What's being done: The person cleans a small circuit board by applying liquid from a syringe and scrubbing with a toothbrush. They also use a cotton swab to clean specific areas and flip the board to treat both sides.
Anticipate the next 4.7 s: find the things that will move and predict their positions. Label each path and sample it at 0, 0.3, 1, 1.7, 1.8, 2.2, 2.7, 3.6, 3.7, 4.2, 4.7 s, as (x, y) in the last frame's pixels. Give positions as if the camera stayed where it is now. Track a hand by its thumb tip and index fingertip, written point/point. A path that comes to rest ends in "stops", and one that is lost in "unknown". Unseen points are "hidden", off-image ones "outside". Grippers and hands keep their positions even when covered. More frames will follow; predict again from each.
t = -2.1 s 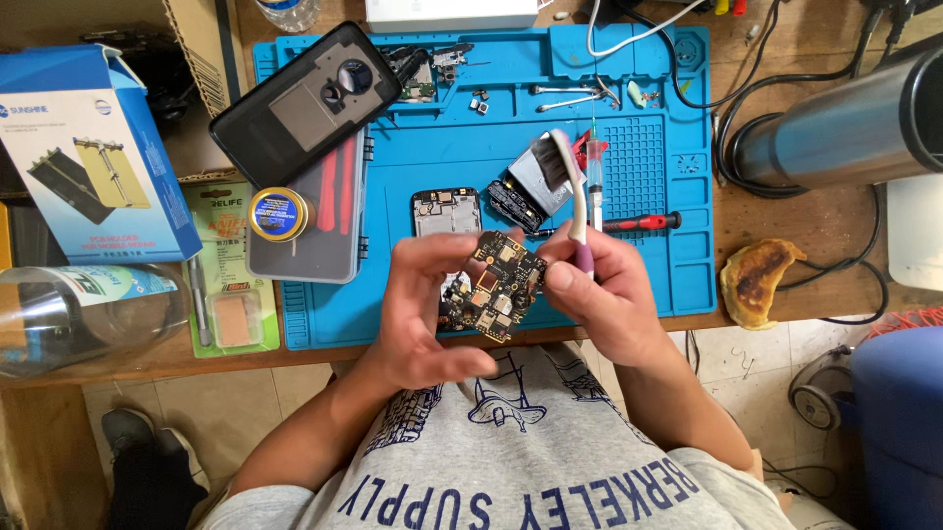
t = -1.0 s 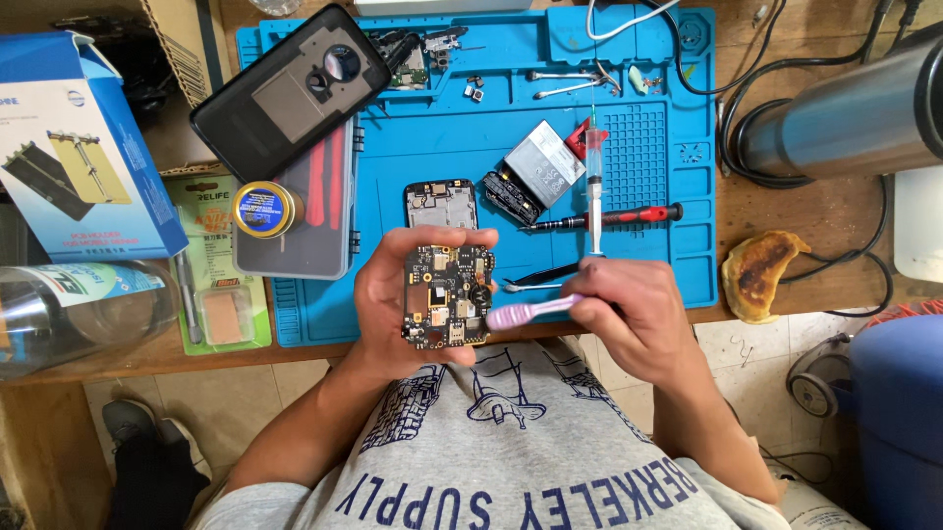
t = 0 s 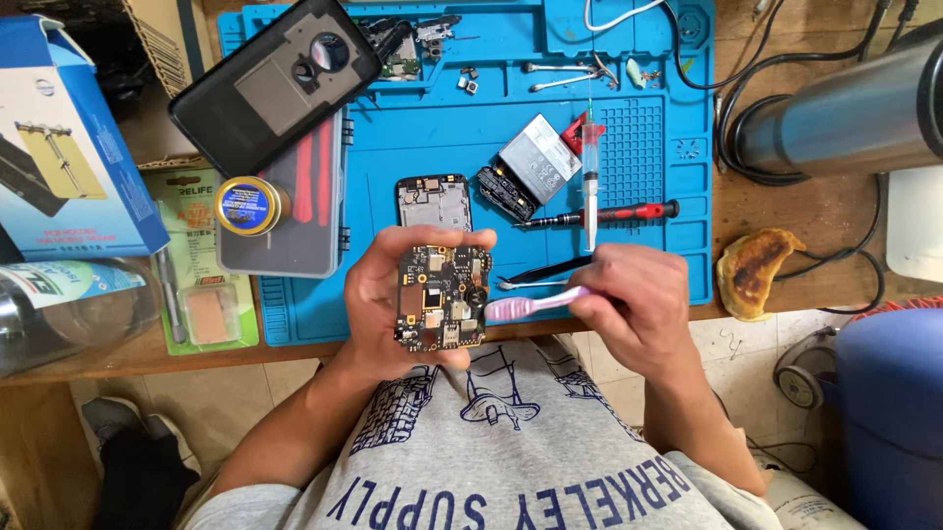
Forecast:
small black circuit board: (442, 297) (444, 298) (449, 300) (449, 300) (451, 301) (454, 302) (456, 301) (451, 288) (448, 289) (460, 304) (467, 302)
purple and white toothbrush: (581, 294) (580, 305) (594, 270) (602, 264) (596, 282) (601, 276) (601, 281) (624, 276) (621, 277) (581, 291) (582, 291)
left hand: (466, 370)/(450, 237) (465, 372)/(454, 237) (478, 373)/(463, 243) (475, 372)/(465, 242) (477, 374)/(467, 247) (478, 377)/(470, 246) (480, 380)/(471, 244) (472, 363)/(462, 221) (465, 371)/(470, 228) (386, 349)/(514, 242) (400, 353)/(513, 244)
right hand: (570, 310)/(565, 292) (569, 326)/(560, 304) (589, 280)/(574, 257) (588, 272)/(583, 249) (585, 287)/(577, 268) (592, 288)/(582, 264) (585, 288)/(575, 268) (620, 287)/(632, 262) (612, 287)/(627, 264) (569, 300)/(573, 279) (576, 298)/(578, 278)

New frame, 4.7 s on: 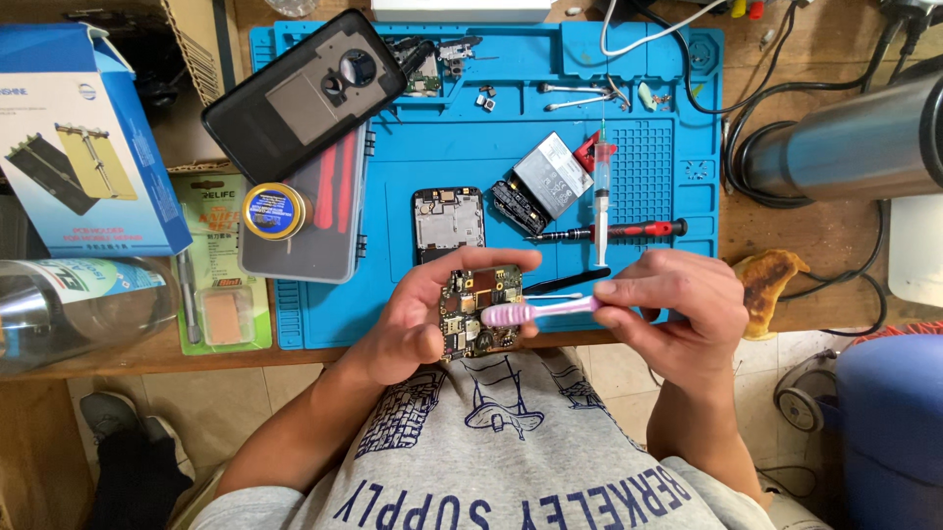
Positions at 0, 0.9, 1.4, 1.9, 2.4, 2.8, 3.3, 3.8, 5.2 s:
purple and white toothbrush: (592, 303) (621, 305) (597, 310) (607, 300) (605, 304) (606, 300) (632, 289) (614, 318) (612, 327)
left hand: (419, 357)/(525, 257) (419, 368)/(525, 265) (420, 360)/(526, 262) (421, 365)/(529, 268) (430, 365)/(533, 269) (427, 362)/(531, 263) (442, 380)/(499, 242) (477, 363)/(441, 249) (490, 368)/(454, 241)
right hand: (587, 310)/(589, 291) (614, 314)/(620, 290) (590, 316)/(594, 296) (598, 303)/(603, 287) (597, 308)/(602, 290) (595, 307)/(600, 291) (631, 296)/(632, 272) (617, 323)/(628, 309) (598, 334)/(604, 317)

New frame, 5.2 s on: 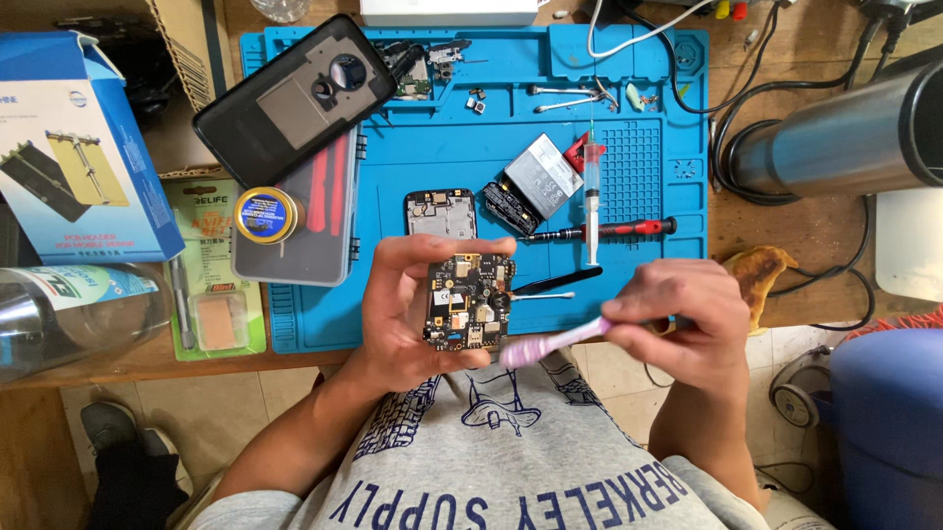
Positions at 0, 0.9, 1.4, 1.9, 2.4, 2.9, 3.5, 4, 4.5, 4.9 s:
small black circuit board: (469, 302) (470, 309) (480, 320) (484, 331) (483, 328) (482, 326) (482, 324) (438, 284) stops
purple and white toothbrush: (604, 325) (645, 274) (590, 297) (625, 280) (590, 307) (602, 295) (605, 295) (590, 245) (539, 267) (539, 267)
white cotton swab: (539, 296) (539, 296) (539, 296) (539, 296) (539, 296) (539, 296) (539, 296) (539, 296) (539, 296) (520, 320)
left hand: (483, 367)/(446, 242) (470, 373)/(472, 243) (436, 354)/(516, 258) (439, 365)/(536, 277) (442, 362)/(528, 271) (432, 361)/(522, 268) (440, 362)/(523, 272) (392, 309)/(487, 227) (399, 316)/(497, 232) (397, 312)/(496, 231)
right hand: (590, 332)/(595, 316) (652, 285)/(659, 258) (596, 309)/(607, 289) (633, 293)/(646, 275) (599, 325)/(610, 300) (602, 306)/(617, 288) (603, 306)/(619, 291) (578, 263)/(592, 254) (538, 290)/(567, 304) (545, 312)/(552, 312)

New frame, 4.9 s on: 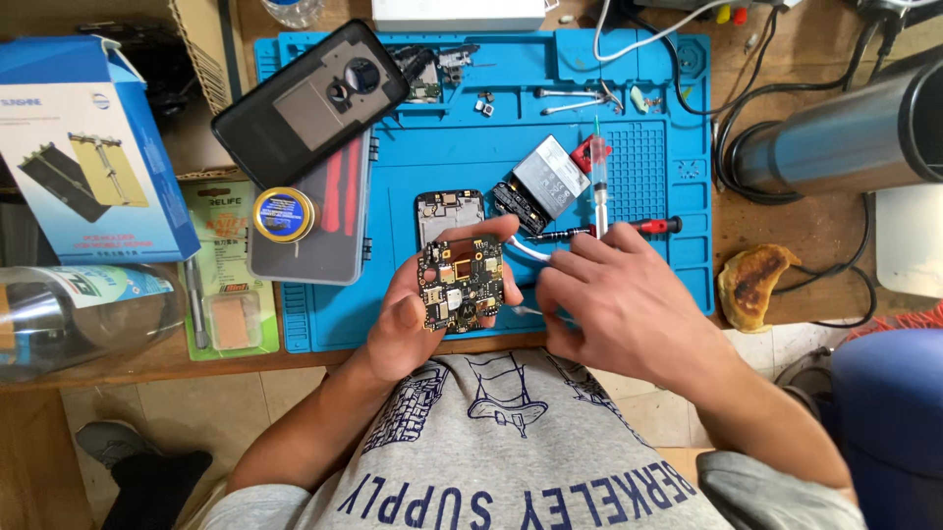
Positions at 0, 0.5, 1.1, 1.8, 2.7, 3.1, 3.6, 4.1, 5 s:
small black circuit board: (461, 283) (476, 285) (485, 308) (491, 304) stops
white cotton swab: (538, 312) (596, 280) (562, 284) (551, 282) (542, 281) (547, 275) (534, 297) stops
left hand: (419, 303)/(509, 227) (422, 328)/(518, 233) (430, 342)/(539, 258) (437, 336)/(538, 253) (431, 333)/(536, 253) (436, 335)/(541, 254) (433, 333)/(542, 254) (435, 329)/(536, 252) (443, 330)/(540, 250)
right hand: (556, 308)/(563, 307) (563, 299)/(574, 274) (544, 293)/(550, 282) (547, 286)/(545, 276) (540, 289)/(543, 282) (544, 284)/(547, 277) (531, 308)/(525, 294) stops

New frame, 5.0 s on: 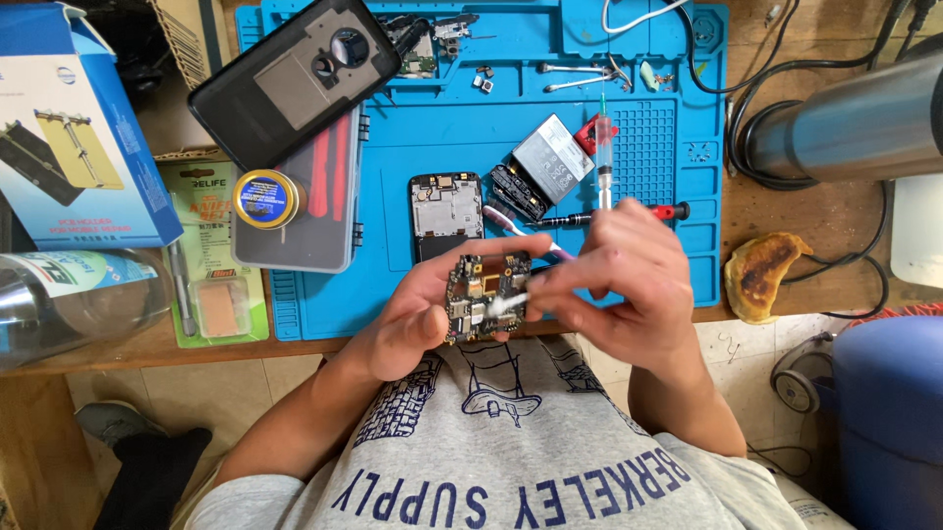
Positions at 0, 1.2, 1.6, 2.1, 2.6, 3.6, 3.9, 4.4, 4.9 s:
white cotton swab: (526, 296) (540, 322) (545, 308) (551, 316) (559, 287) (550, 288) (527, 308) (537, 295) (529, 306)
left hand: (431, 327)/(537, 240) (481, 361)/(454, 222) (484, 355)/(451, 226) (479, 361)/(449, 228) (487, 367)/(462, 235) (423, 344)/(524, 233) (425, 346)/(523, 236) (437, 341)/(527, 233) (443, 337)/(528, 235)
right hand: (526, 299)/(527, 287) (541, 319)/(545, 314) (551, 312)/(545, 291) (559, 318)/(554, 309) (555, 292)/(555, 276) (559, 286)/(562, 276) (533, 303)/(534, 297) (543, 291)/(546, 289) (535, 300)/(535, 298)

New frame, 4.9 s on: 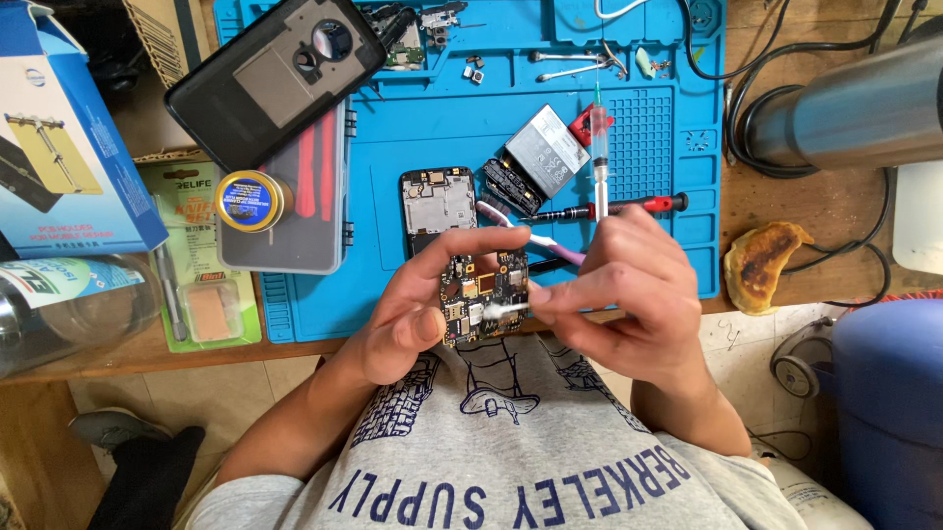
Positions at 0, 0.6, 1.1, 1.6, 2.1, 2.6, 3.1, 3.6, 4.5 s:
small black circuit board: (485, 296) (486, 297) (457, 272) (452, 269) (448, 264) (446, 271) (464, 276) (469, 278) (475, 276)
purple and white toothbrush: (554, 247) (554, 247) (554, 247) (554, 247) (554, 247) (594, 237) (601, 260) (603, 273) (595, 276)
white cotton swab: (525, 306) (546, 272) (567, 262) (558, 290) stops
left hand: (437, 342)/(523, 233) (438, 338)/(528, 232) (412, 290)/(488, 209) (405, 283)/(490, 207) (406, 281)/(484, 196) (397, 288)/(485, 211) (404, 302)/(503, 212) (404, 301)/(503, 207) (422, 306)/(512, 212)
right hand: (531, 300)/(531, 299) (554, 260)/(553, 264) (561, 263)/(570, 256) (538, 294)/(575, 286) (551, 306)/(567, 271) (596, 240)/(607, 231) (604, 269)/(601, 239) (600, 281)/(603, 252) (592, 282)/(593, 252)

